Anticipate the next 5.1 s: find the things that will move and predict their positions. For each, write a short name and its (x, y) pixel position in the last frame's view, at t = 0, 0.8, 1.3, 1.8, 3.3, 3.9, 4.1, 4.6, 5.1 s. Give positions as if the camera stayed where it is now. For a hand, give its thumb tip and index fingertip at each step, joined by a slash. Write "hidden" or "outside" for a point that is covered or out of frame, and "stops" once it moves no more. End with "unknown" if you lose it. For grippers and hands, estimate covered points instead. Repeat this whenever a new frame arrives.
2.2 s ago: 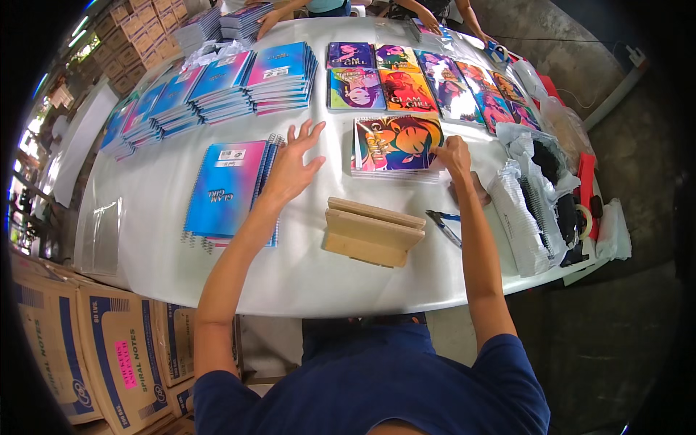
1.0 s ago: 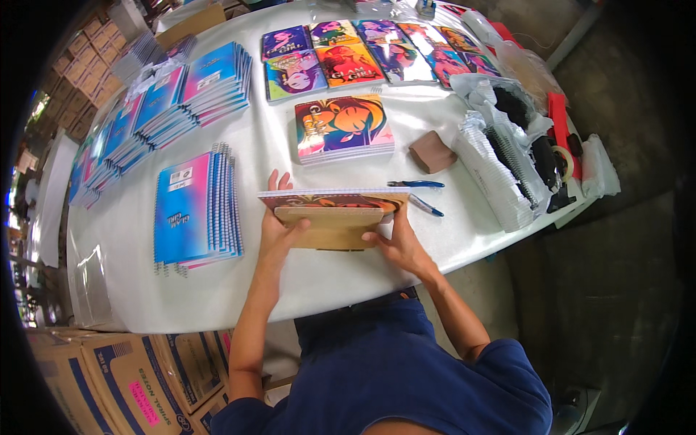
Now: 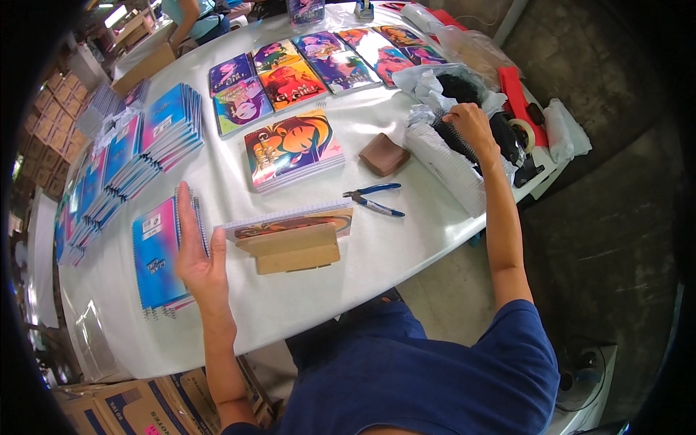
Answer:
Glam Girl notebook with orange and blue covers: (289, 222) (289, 222) (258, 233) (256, 235) (280, 231) (286, 227) stops
black spiral coil: hidden (442, 121) (381, 191) (382, 197) (375, 211) (382, 209) (373, 215) (364, 206) (345, 202)
brown leather-like pad: (384, 154) (384, 154) (384, 154) (384, 154) (370, 190) (346, 199) (342, 202) (316, 198) (297, 198)
left hand: (218, 227)/(182, 190) (322, 209)/(323, 165) (345, 215)/(346, 176) (347, 216)/(347, 177) (340, 229)/(321, 158) (339, 231)/(317, 158) (330, 228)/(308, 159) (306, 228)/(281, 162) (294, 230)/(265, 164)
right hand: (451, 116)/(451, 116) (434, 125)/(442, 119) (371, 200)/(362, 178) (367, 209)/(363, 199) (369, 189)/(359, 190) (360, 206)/(350, 193) (374, 193)/(346, 198) (334, 196)/(326, 196) (306, 204)/(303, 192)

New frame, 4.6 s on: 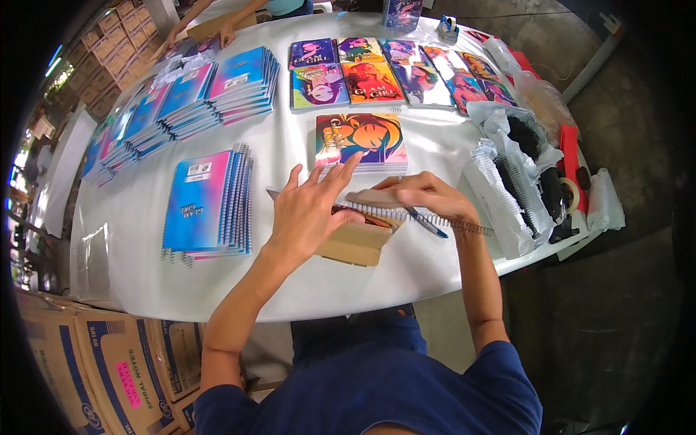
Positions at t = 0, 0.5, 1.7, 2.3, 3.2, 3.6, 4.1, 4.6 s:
Glam Girl notebook with orange and blue covers: (341, 213) (343, 212) (343, 210) (346, 212) (325, 189) (323, 188) (217, 154) (197, 202)
black spiral coil: (419, 217) (401, 209) (365, 203) (350, 204) (367, 202) (365, 199) (219, 161) (227, 202)
blue-handled pliers: (426, 222) (426, 222) (426, 222) (426, 222) (408, 229) (374, 254) (421, 211) (425, 224)
brown leather-like pad: (377, 197) (358, 191) (330, 184) (313, 186) (444, 175) stops
left hand: (360, 222)/(360, 152) (348, 220)/(343, 148) (307, 204)/(276, 163) (305, 202)/(280, 162) (353, 243)/(350, 200) (348, 230)/(356, 194) (213, 197)/(199, 154) (253, 229)/(247, 186)
right hand: (397, 200)/(384, 197) (367, 199)/(362, 187) (339, 189)/(342, 191) (332, 184)/(326, 183) (401, 241)/(403, 218) (373, 270)/(370, 250) (422, 217)/(423, 203) (394, 149)/(409, 152)

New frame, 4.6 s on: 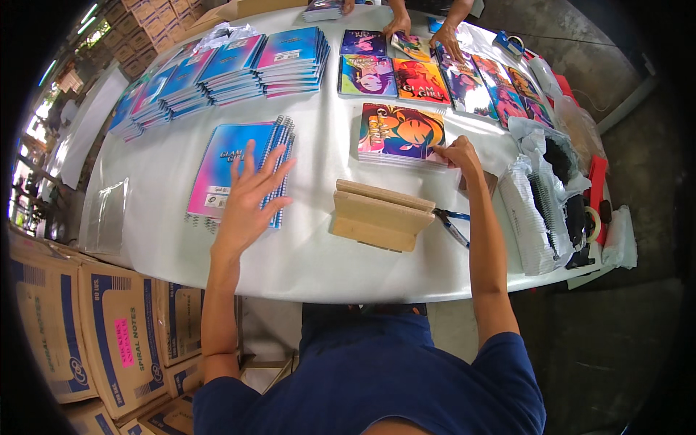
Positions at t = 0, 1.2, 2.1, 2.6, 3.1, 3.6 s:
Glam Girl notebook with orange and blue covers: (402, 133) (416, 184) (390, 196) (390, 196) (352, 192) (350, 193)
black spiral coil: hidden hidden (532, 180) (536, 181) (479, 213) (476, 216)
left hand: (289, 203)/(291, 158) (350, 166)/(367, 140) (325, 190)/(302, 149) (316, 180)/(291, 142) (443, 212)/(455, 182) (443, 213)/(457, 185)
right hand: (433, 149)/(447, 154) (457, 218)/(465, 209) (527, 185)/(532, 184) (541, 184)/(539, 175) (474, 213)/(472, 205) (469, 218)/(467, 207)

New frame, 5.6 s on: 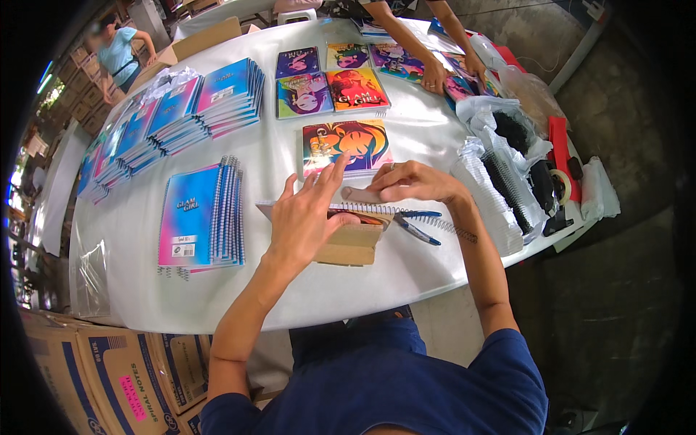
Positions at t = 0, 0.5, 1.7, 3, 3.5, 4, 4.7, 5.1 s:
Glam Girl notebook with orange and blue covers: (329, 217) (333, 216) (327, 213) (329, 213) (272, 179) (309, 199) (246, 183) (236, 186)
black spiral coil: (411, 214) (382, 208) (352, 210) (328, 204) (280, 144) (350, 206) (238, 164) (213, 167)
blue-handled pliers: (414, 223) (414, 223) (414, 223) (414, 223) (414, 223) (379, 257) (414, 207) (414, 213)
brown leather-like pad: (364, 195) (361, 178) (315, 187) (293, 189) (437, 182) stops
left hand: (355, 223)/(348, 151) (332, 220)/(320, 151) (281, 206)/(241, 174) (274, 206)/(243, 179) (207, 159)/(222, 127) (345, 241)/(344, 202) (241, 196)/(219, 153) (154, 230)/(159, 172)
right hand: (391, 198)/(375, 193) (374, 182)/(353, 184) (341, 173)/(329, 182) (308, 187)/(315, 185) (423, 209)/(423, 191) (383, 267)/(376, 241) (411, 215)/(409, 198) (305, 211)/(312, 144)

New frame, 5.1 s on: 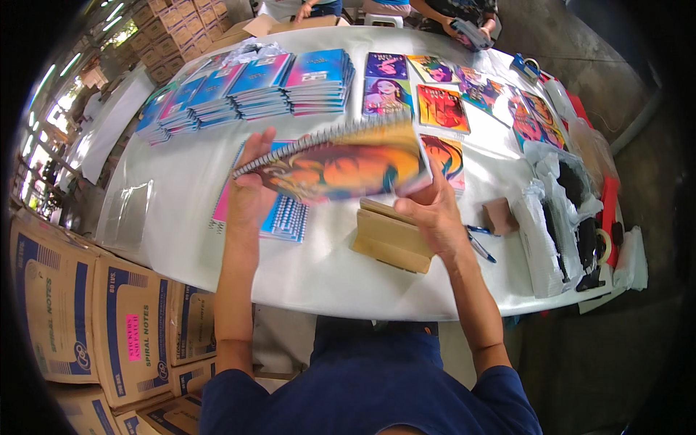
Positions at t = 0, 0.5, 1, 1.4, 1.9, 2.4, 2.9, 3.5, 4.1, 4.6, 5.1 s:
Glam Girl notebook with orange and blue covers: (335, 163) (254, 187) (259, 182) stops
Glam Girl notebook with orange and blue covers: (442, 160) (442, 160) (422, 159) (433, 156) (441, 207) (445, 201) (408, 219) (404, 218) (368, 213) stops
black spiral coil: (321, 138) (290, 187) stops
black spiral coil: hidden hidden hidden hidden hidden hidden hidden hidden (498, 241) (501, 240) (479, 240)
left hand: (233, 180)/(250, 128) (235, 172)/(231, 150) (286, 159)/(283, 120) (370, 163)/(362, 124) (382, 184)/(392, 176) (386, 182)/(395, 172) (370, 225)/(348, 176) (344, 201)/(321, 159) (454, 237)/(467, 202) (456, 238)/(468, 205) (454, 241)/(469, 210)
right hand: (395, 206)/(411, 147) (328, 195)/(318, 173) (450, 176)/(465, 181) (461, 170)/(475, 173) (469, 241)/(480, 224) (469, 238)/(479, 218) (460, 250)/(461, 228) (558, 202)/(559, 200) (484, 237)/(481, 226) (488, 232)/(484, 224) (479, 247)/(475, 236)

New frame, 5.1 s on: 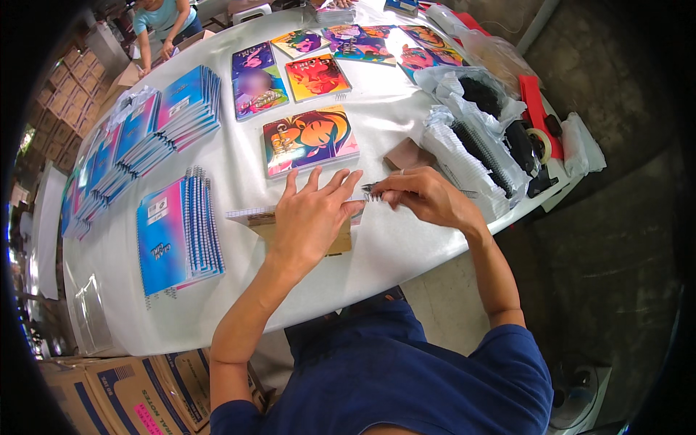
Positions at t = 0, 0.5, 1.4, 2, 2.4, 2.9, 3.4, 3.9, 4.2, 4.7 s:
Glam Girl notebook with orange and blue covers: (266, 216) (279, 217) (296, 211) (295, 212) (303, 210) (306, 208) (303, 207) (303, 206) (307, 205) (306, 201)
black spiral coil: (383, 197) (377, 213) (396, 198) (384, 198) (375, 193) (351, 192) (334, 194) (303, 201) (297, 194) (292, 191)
brown leather-like pad: (407, 156) (407, 156) (357, 189) (350, 180) (330, 186) (316, 177) (300, 171) (280, 188) (274, 182) (380, 147)
left hand: (358, 209)/(359, 171) (367, 223)/(371, 183) (350, 212)/(330, 141) (335, 216)/(314, 145) (319, 214)/(299, 148) (302, 214)/(276, 148) (273, 212)/(218, 159) (257, 209)/(203, 179) (255, 207)/(204, 179) (239, 195)/(250, 168)
right hand: (387, 203)/(377, 194) (378, 206)/(376, 198) (375, 183)/(360, 182) (365, 174)/(355, 181) (347, 175)/(340, 182) (325, 176)/(316, 178) (303, 160)/(299, 176) (288, 165)/(288, 177) (279, 169)/(284, 179) (380, 159)/(382, 146)

